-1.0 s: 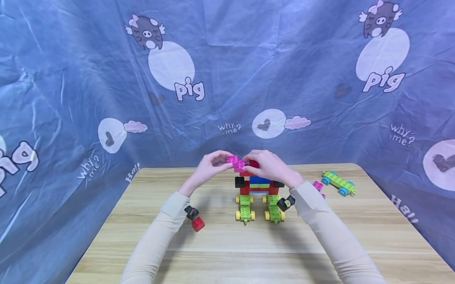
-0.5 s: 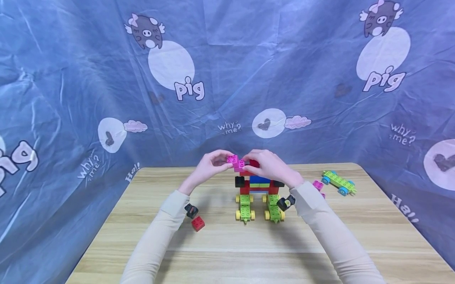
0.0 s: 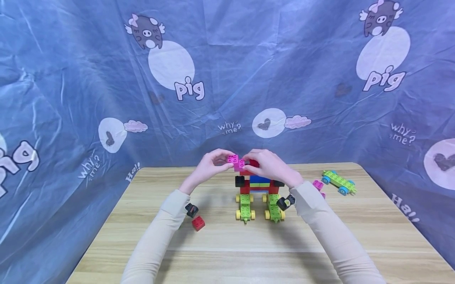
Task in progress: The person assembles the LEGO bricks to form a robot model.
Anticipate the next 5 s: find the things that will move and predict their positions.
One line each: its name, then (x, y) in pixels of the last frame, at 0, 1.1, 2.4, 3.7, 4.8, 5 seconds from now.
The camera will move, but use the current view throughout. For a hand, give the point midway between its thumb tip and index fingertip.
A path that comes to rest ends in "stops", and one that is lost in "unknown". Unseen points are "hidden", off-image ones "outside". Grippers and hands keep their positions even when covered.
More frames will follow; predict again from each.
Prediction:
right hand: (247, 166) (247, 166) (248, 166) (284, 159) (328, 197) (328, 199)

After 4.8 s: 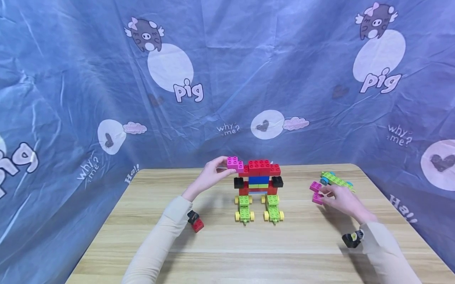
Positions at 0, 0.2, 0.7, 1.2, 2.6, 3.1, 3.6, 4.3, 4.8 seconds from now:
pink square brick: (318, 198) (317, 198) (317, 200) (313, 193) (288, 164) (282, 164) stops
right hand: (326, 198) (326, 200) (326, 204) (322, 196) (296, 166) (291, 166) (288, 166) stops

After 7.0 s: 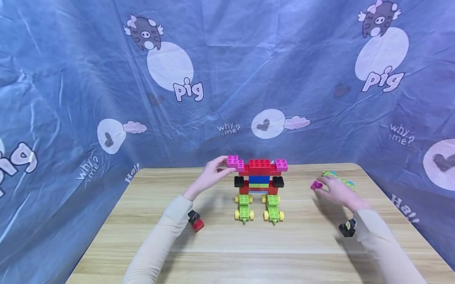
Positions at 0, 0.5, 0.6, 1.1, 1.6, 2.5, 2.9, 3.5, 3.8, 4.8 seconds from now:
pink square brick: (316, 185) (315, 187) (315, 189) (315, 197) (314, 198) (312, 187) (309, 178) (302, 164) (297, 161) (289, 159)
left hand: (239, 167) (239, 166) (239, 166) (239, 166) (239, 166) (238, 162) (241, 155) (265, 157) (274, 160) (286, 167)
right hand: (322, 186) (323, 193) (323, 195) (323, 196) (322, 201) (318, 190) (318, 180) (311, 166) (305, 163) (296, 162)

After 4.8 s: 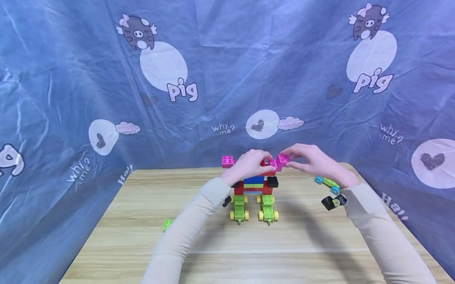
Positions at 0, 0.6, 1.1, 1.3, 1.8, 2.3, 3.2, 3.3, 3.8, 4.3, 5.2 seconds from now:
left hand: (280, 167) (280, 167) (279, 167) (280, 166) (280, 167) (280, 167) (279, 166) (279, 166) (279, 166) (279, 167) (256, 158)

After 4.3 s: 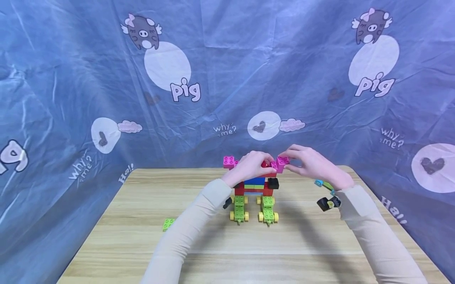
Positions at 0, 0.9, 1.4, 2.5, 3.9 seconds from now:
left hand: (281, 168) (258, 159) (238, 161) (231, 162) (229, 162)
right hand: (288, 165) (288, 164) (288, 165) (278, 172) (286, 167)

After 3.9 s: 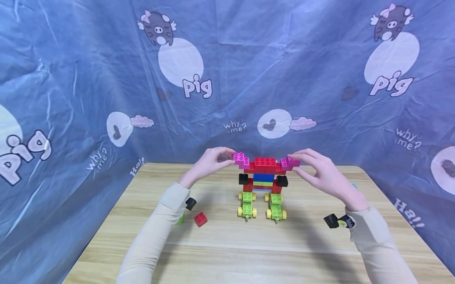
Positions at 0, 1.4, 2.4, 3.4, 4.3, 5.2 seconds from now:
red square brick: (200, 219) (200, 219) (202, 219) (203, 216) (207, 202) (215, 167)
left hand: (240, 159) (237, 162) (208, 211) (204, 218) (208, 204) (214, 168)

